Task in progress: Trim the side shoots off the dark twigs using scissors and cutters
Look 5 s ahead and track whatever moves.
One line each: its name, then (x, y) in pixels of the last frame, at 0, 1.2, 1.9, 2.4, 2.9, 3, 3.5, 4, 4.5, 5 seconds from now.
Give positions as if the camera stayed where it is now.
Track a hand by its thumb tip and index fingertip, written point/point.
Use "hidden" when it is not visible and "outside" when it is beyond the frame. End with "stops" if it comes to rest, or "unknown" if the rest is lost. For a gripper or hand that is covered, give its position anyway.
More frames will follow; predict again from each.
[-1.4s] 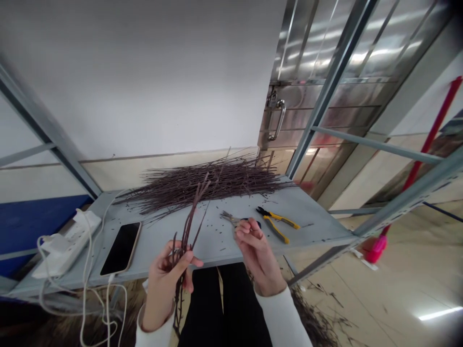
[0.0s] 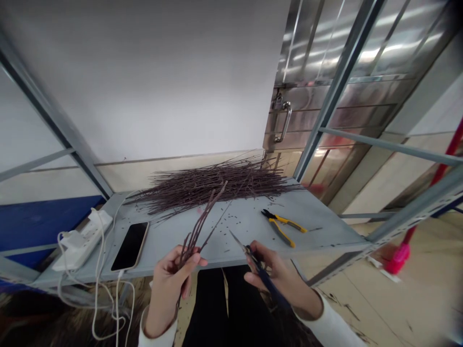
small bunch of dark twigs: (190, 247) (191, 254) (218, 269) (219, 267) (221, 264) (220, 263) (216, 250) (207, 238) (199, 240) (197, 242)
dark blue-handled scissors: (253, 260) (243, 261) (257, 260) (257, 258) (251, 257) (251, 257) (256, 260) (250, 263) (250, 244) (235, 246)
left hand: (200, 253)/(195, 258) (203, 254)/(197, 256) (214, 271)/(223, 270) (211, 266)/(221, 258) (214, 266)/(223, 261) (215, 266)/(222, 263) (226, 252)/(226, 251) (219, 241)/(221, 238) (210, 240)/(213, 236) (208, 244)/(213, 243)
right hand: (244, 275)/(251, 264) (227, 262)/(247, 262) (243, 263)/(253, 261) (246, 257)/(264, 255) (242, 251)/(255, 243) (242, 252)/(258, 247) (247, 254)/(257, 249) (242, 251)/(258, 249) (259, 244)/(259, 240) (282, 236)/(288, 223)

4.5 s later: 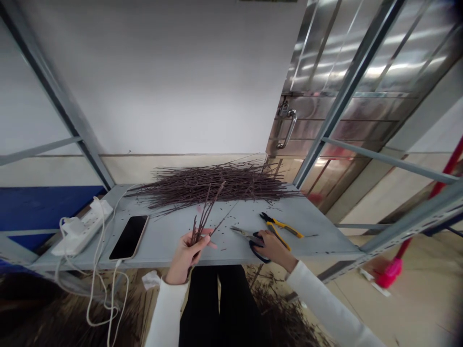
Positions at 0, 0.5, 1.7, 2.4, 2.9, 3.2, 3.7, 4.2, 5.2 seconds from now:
small bunch of dark twigs: (199, 234) (197, 236) (201, 233) (206, 237) (208, 238) (206, 238) (206, 240) (204, 242) (208, 242)
yellow-handled cutters: (276, 226) (275, 225) (237, 238) (236, 235) (237, 227) (235, 230) (239, 254) (240, 245) (236, 236)
left hand: (211, 235)/(212, 233) (209, 238)/(212, 238) (213, 236)/(216, 237) (219, 239)/(221, 241) (221, 236)/(221, 240) (219, 235)/(218, 238) (219, 239)/(219, 243) (220, 243)/(218, 248) (217, 240)/(221, 254)
right hand: (255, 245)/(256, 241) (278, 239)/(285, 227) (249, 248)/(247, 240) (246, 243)/(248, 239) (242, 231)/(247, 221) (240, 239)/(241, 230) (256, 260)/(246, 268) (247, 255)/(238, 240) (239, 247)/(240, 237)

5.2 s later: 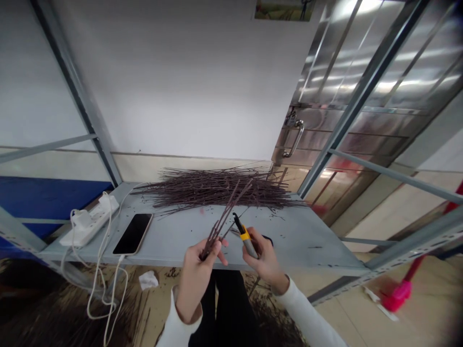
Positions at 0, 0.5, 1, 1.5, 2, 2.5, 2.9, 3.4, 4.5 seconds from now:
small bunch of dark twigs: (212, 243) (210, 253) (214, 251) (220, 253) (216, 254) (213, 251) (217, 261) (204, 250) (198, 251)
yellow-handled cutters: (245, 236) (253, 253) (252, 236) (248, 237) (251, 250) (248, 243) (245, 239) (241, 243) (249, 250)
left hand: (221, 241)/(224, 255) (228, 250)/(229, 270) (220, 247)/(227, 251) (217, 254)/(227, 242) (215, 255)/(228, 251) (217, 250)/(224, 263) (215, 263)/(227, 269) (211, 245)/(214, 264) (206, 248)/(209, 266)
right hand: (242, 250)/(243, 241) (257, 277)/(244, 270) (257, 251)/(256, 235) (248, 259)/(249, 252) (262, 273)/(253, 275) (247, 260)/(243, 249) (250, 249)/(248, 237) (242, 266)/(241, 256) (257, 269)/(249, 249)

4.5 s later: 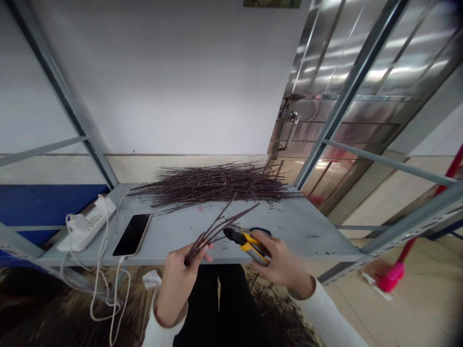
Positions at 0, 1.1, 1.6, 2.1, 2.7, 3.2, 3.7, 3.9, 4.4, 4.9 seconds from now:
small bunch of dark twigs: (197, 248) (219, 264) (210, 252) (217, 255) (207, 240) (200, 238) (201, 238) (200, 233) (202, 223) (203, 211)
yellow-handled cutters: (247, 243) (250, 238) (253, 256) (248, 237) (252, 266) (401, 294) (302, 220) (286, 228) stops
left hand: (205, 244)/(209, 261) (205, 267)/(225, 244) (222, 246)/(228, 256) (219, 250)/(227, 259) (213, 237)/(217, 249) (214, 235)/(217, 239) (219, 234)/(219, 245) (215, 229)/(218, 236) (216, 219)/(225, 226) (217, 198)/(222, 194)
right hand: (256, 261)/(247, 242) (250, 258)/(247, 237) (272, 284)/(259, 285) (250, 255)/(247, 240) (257, 299)/(248, 286) (403, 280)/(378, 268) (291, 228)/(299, 227) (283, 236)/(290, 232) (248, 242)/(244, 235) (188, 252)/(190, 253)

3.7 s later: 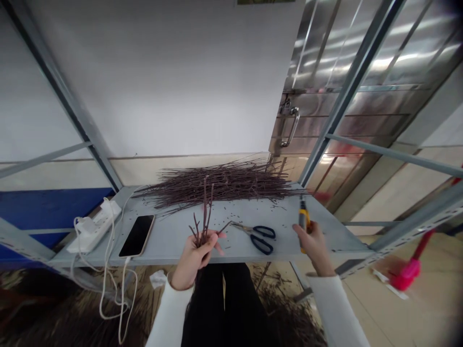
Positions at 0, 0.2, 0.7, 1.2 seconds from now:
small bunch of dark twigs: (202, 238) (201, 233) (203, 223) (203, 211)
yellow-handled cutters: (304, 218) (289, 226) (285, 228) (285, 228)
left hand: (219, 233)/(220, 244) (215, 229)/(219, 236) (216, 219)/(226, 226) (216, 197)/(222, 194)
right hand: (294, 226)/(302, 224) (286, 235)/(293, 230) (250, 241)/(246, 234) (191, 253)/(192, 253)

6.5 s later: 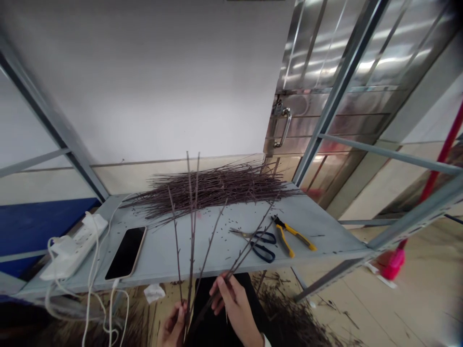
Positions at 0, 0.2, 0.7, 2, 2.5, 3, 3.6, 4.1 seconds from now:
small bunch of dark twigs: (201, 275) (214, 252) (213, 234) (210, 255) (214, 259) (204, 248) (208, 243) (206, 249)
dark blue-handled scissors: (255, 241) (255, 241) (255, 241) (255, 239) (254, 238) (246, 245) (229, 259) (232, 258)
right hand: (218, 276)/(214, 286) (219, 252)/(214, 261) (212, 245)/(213, 237) (257, 249)/(256, 245) (264, 245)/(258, 236) unknown

